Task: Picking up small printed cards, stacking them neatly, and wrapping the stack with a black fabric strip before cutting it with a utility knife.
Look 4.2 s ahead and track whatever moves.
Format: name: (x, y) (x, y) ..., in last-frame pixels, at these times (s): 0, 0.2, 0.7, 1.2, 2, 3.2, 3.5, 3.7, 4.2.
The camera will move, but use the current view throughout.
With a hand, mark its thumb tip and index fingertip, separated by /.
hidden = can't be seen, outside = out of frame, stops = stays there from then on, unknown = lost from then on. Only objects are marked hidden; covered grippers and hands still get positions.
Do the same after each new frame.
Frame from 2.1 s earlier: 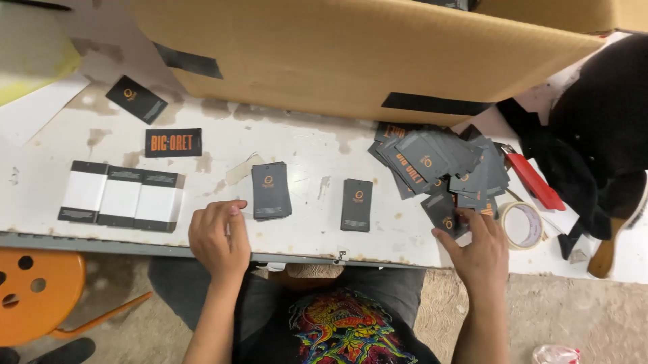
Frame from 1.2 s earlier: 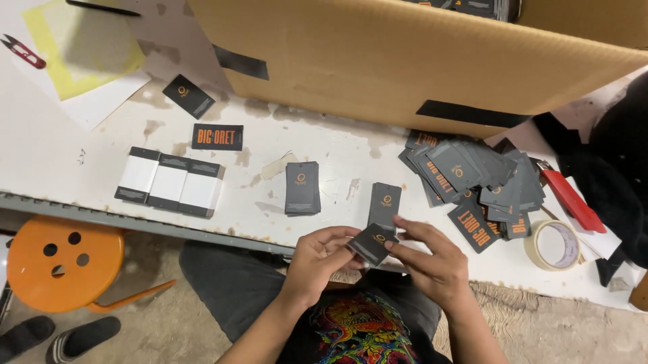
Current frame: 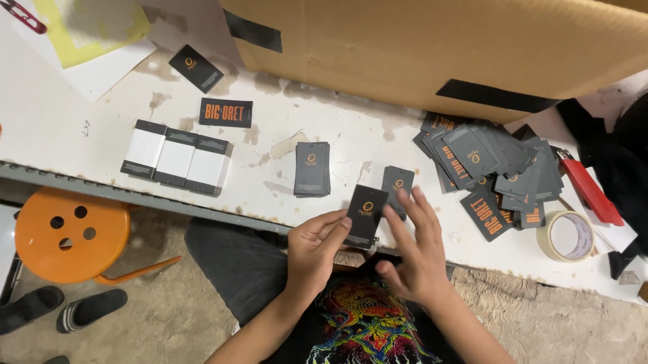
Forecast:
dark card with orange print: (366, 213) (363, 213) (371, 227) (402, 196) (399, 191) stops
dark card with orange print: (486, 212) (486, 212) (486, 212) (486, 212) (485, 218) (392, 230) (387, 224) (386, 226) (321, 178)
left hand: (348, 223)/(349, 208) (345, 222)/(346, 208) (356, 232)/(357, 218) (356, 236)/(361, 209) (360, 230)/(365, 213) (370, 234)/(383, 220) (363, 230)/(369, 219) (365, 241)/(369, 235) (281, 203)/(284, 190)
right hand: (382, 267)/(387, 211) (362, 284)/(347, 242) (392, 251)/(423, 186) (397, 225)/(423, 161) (472, 229)/(493, 217) (418, 221)/(419, 207) (402, 229)/(412, 214) (404, 221)/(407, 204) (327, 208)/(331, 151)

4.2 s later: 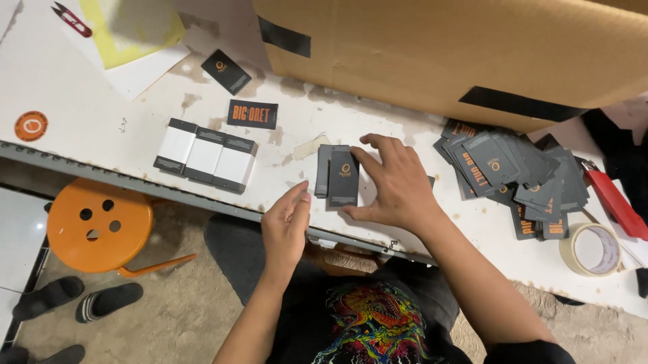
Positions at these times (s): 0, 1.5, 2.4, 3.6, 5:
dark card with orange print: hidden (526, 219) (517, 243) (380, 242) (359, 220)
left hand: (304, 200)/(306, 188) (318, 197)/(314, 233) (354, 233)/(354, 217) (369, 208)/(375, 234) (341, 226)/(345, 217)
right hand: (348, 208)/(354, 152) (513, 211)/(540, 189) (512, 265)/(532, 269) (402, 266)/(398, 242) (361, 253)/(373, 230)

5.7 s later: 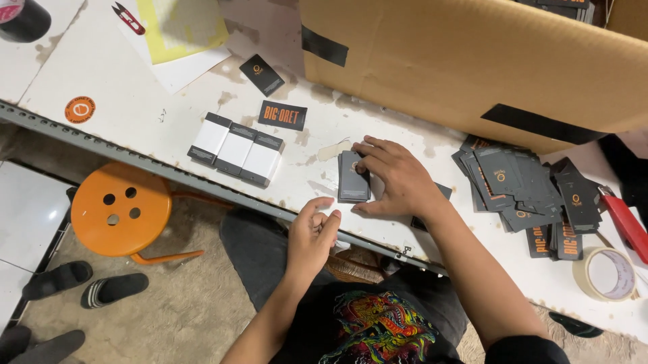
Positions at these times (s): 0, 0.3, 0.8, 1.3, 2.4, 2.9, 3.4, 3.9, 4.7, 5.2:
dark card with orange print: hidden hidden hidden hidden (636, 211) (471, 204) (460, 222) (413, 235) (411, 250) (409, 259)
small bunch of dark printed cards: hidden hidden hidden hidden (586, 239) (441, 242) (404, 232) (389, 230) (397, 269) (399, 271)
left hand: (335, 213)/(335, 205) (343, 207)/(339, 197) (340, 206)/(343, 199) (341, 203)/(349, 197) (331, 220)/(337, 216) (442, 240)/(445, 214) (382, 211)/(409, 212) (400, 256)/(417, 210) (385, 224)/(425, 250) (403, 235)/(432, 255)
right hand: (355, 207)/(362, 174) (358, 205)/(363, 175) (442, 204)/(453, 199) (539, 217)/(574, 201) (603, 240)/outside (466, 240)/(500, 225) (474, 253)/(483, 255) (422, 274)/(418, 273) (426, 313)/(400, 254) (452, 253)/(444, 219)

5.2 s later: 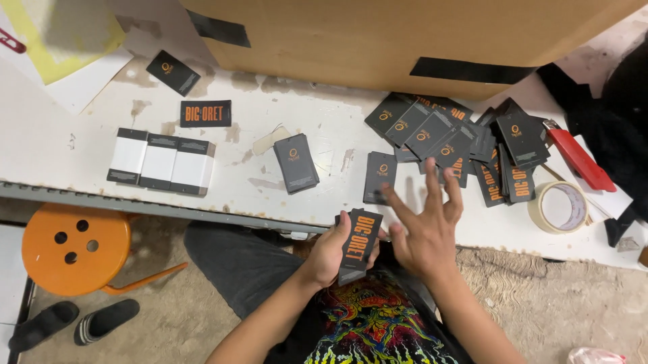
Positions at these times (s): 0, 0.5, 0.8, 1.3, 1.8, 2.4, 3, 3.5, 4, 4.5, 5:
dark card with orange print: (359, 239) (365, 234) (371, 235) (400, 220) (427, 207) (414, 210) (413, 209) (415, 209) (417, 205) (410, 214) (419, 208)
small bunch of dark printed cards: (350, 253) (349, 232) (353, 234) (383, 215) (424, 224) (401, 252) stops
long black fabric strip: (603, 152) (623, 150) (619, 146) (601, 170) (584, 167) (562, 173) (549, 175) (550, 177) (552, 179) (557, 182) (559, 177)
left hand: (347, 216)/(383, 228) (369, 233)/(378, 232) (374, 233)/(381, 230) (409, 229)/(399, 190) (415, 222)/(416, 209) (388, 252)/(406, 216) (385, 254)/(404, 214) (382, 251)/(404, 214) (381, 244)/(402, 217) (376, 245)/(407, 218) (383, 241)/(406, 215)
right hand: (390, 228)/(382, 192) outside outside (465, 219)/(471, 216) (434, 220)/(432, 215) (443, 223)/(434, 218) (431, 226)/(431, 222) (416, 230)/(414, 228) (408, 212)/(402, 204) (425, 200)/(425, 204) (409, 222)/(407, 218)

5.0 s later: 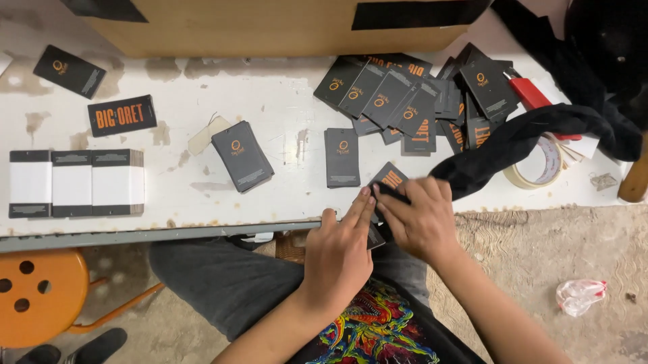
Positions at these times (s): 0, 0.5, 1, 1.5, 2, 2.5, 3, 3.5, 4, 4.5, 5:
small bunch of dark printed cards: (375, 238) (373, 237) (355, 248) (360, 248) (361, 247) (362, 247) stops
long black fabric strip: (535, 123) (531, 129) (531, 126) (519, 129) (508, 132) (505, 132) (506, 134) (501, 133) (506, 135) (527, 132) (543, 130)
left hand: (352, 229)/(373, 195) (350, 230)/(372, 197) (335, 247)/(361, 206) (338, 248)/(357, 207) (342, 249)/(356, 206) (343, 241)/(353, 206) (345, 244)/(353, 207) (345, 246)/(353, 206) (340, 249)/(353, 206) (351, 252)/(356, 208) (353, 256)/(357, 210)
right hand: (379, 202)/(376, 197) (406, 183)/(402, 184) (399, 176)/(392, 176) (399, 201)/(400, 202) (366, 216)/(367, 214) (390, 185)/(390, 191) (382, 207)/(383, 209) (367, 214)/(368, 224) (407, 198)/(403, 202) (441, 191)/(449, 188) (403, 188)/(407, 170)

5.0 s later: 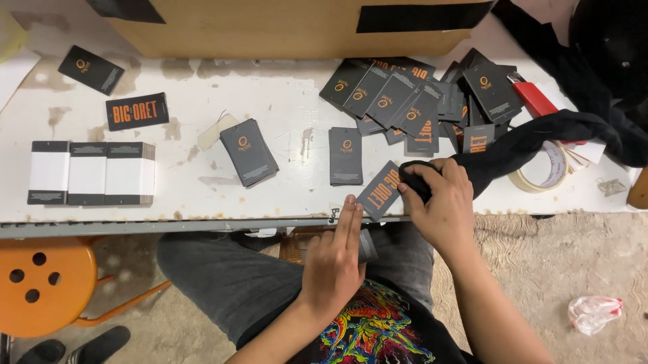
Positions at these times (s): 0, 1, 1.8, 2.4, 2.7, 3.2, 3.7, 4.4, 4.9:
dark card with orange print: (382, 190) (377, 208) (376, 212) (376, 208) (364, 228) (342, 237) (311, 243) (232, 161) (229, 160)
small bunch of dark printed cards: (366, 248) (351, 244) (349, 243) (341, 243) (324, 250) (298, 277) (268, 261) (254, 290) (298, 261)
long black fabric strip: (543, 129) (537, 155) (539, 157) (532, 159) (531, 157) (502, 174) stops
left hand: (354, 254)/(358, 207) (369, 226)/(381, 234) (369, 222)/(374, 234) (354, 212)/(368, 224) (349, 235)/(355, 239) (318, 247)/(318, 249) (298, 247)/(297, 250) (245, 260)/(265, 270) (305, 254)/(315, 245)
right hand: (404, 187)/(408, 170) (397, 214)/(398, 205) (386, 199)/(381, 195) (368, 237)/(367, 233) (414, 173)/(423, 162) (380, 232)/(389, 233) (328, 248)/(341, 229) (233, 183)/(249, 166) (316, 262)/(319, 236)

